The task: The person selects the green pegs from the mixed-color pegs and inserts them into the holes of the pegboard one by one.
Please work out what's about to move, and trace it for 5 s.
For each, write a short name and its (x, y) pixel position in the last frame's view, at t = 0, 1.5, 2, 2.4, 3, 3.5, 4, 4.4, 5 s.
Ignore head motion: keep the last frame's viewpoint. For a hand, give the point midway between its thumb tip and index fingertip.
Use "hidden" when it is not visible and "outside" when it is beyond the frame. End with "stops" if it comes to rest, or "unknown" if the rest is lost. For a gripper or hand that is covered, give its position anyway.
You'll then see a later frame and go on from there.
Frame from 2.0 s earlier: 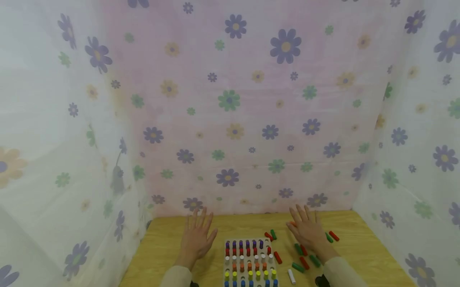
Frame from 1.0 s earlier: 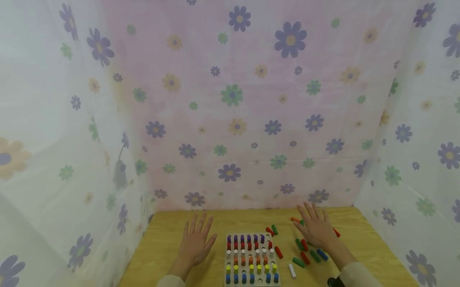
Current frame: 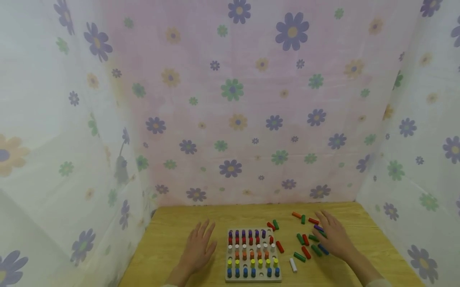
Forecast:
left hand: (211, 232) (221, 250) (224, 251) stops
right hand: (308, 220) (328, 232) stops

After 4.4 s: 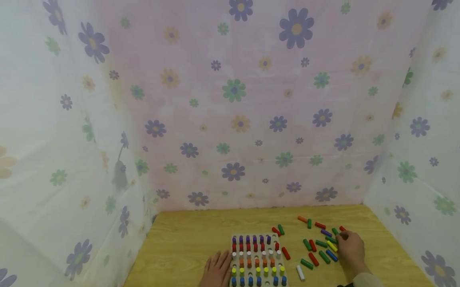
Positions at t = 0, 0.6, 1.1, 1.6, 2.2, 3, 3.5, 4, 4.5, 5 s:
green peg: (336, 233) (337, 234) (342, 233) (333, 229) (321, 231) (306, 232) (290, 235) (278, 237) (270, 241) (262, 240)
right hand: (335, 235) (335, 236) (341, 236) (331, 230) (318, 229) (303, 230) (287, 234) (275, 234) (266, 238) (259, 236)

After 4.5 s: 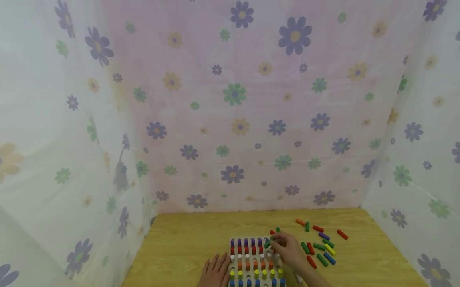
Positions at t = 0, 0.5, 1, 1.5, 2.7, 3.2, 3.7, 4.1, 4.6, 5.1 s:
green peg: (268, 243) (261, 242) (254, 239) (249, 236) (237, 234) (237, 232) (238, 233) (237, 233) (237, 235) (234, 238)
right hand: (265, 240) (257, 238) (251, 235) (246, 232) (231, 231) (230, 234) stops

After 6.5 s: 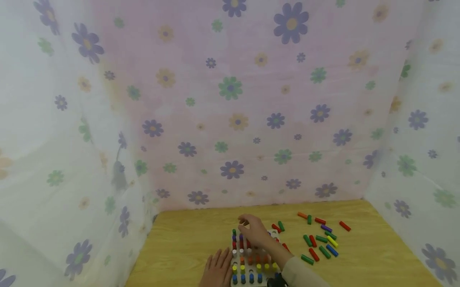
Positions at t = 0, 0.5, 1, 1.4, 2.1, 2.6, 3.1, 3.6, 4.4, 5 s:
right hand: (232, 222) (242, 225) (260, 230) (277, 235) (303, 237) (319, 236) (329, 235) (332, 233) (329, 235) (329, 237)

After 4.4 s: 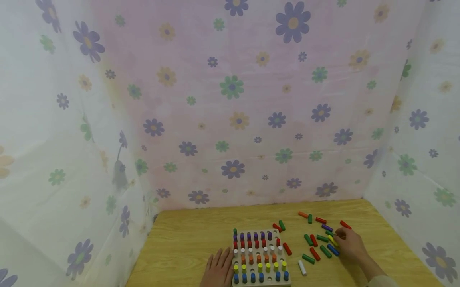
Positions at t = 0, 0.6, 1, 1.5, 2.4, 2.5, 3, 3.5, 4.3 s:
green peg: (331, 234) (331, 234) (330, 233) (331, 232) (334, 232) (334, 231) (333, 226) (324, 219) (307, 222)
right hand: (330, 235) (330, 236) (329, 236) (328, 236) (332, 236) (332, 235) (330, 229) (322, 219) (305, 221)

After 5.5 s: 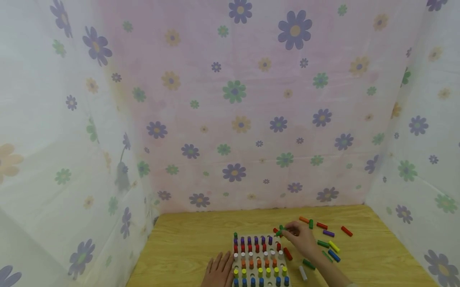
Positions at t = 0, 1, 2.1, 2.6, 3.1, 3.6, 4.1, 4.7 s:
green peg: (280, 233) (257, 234) (243, 233) (245, 231) (245, 231) (245, 233) stops
right hand: (277, 230) (254, 231) (239, 229) (238, 229) (238, 231) stops

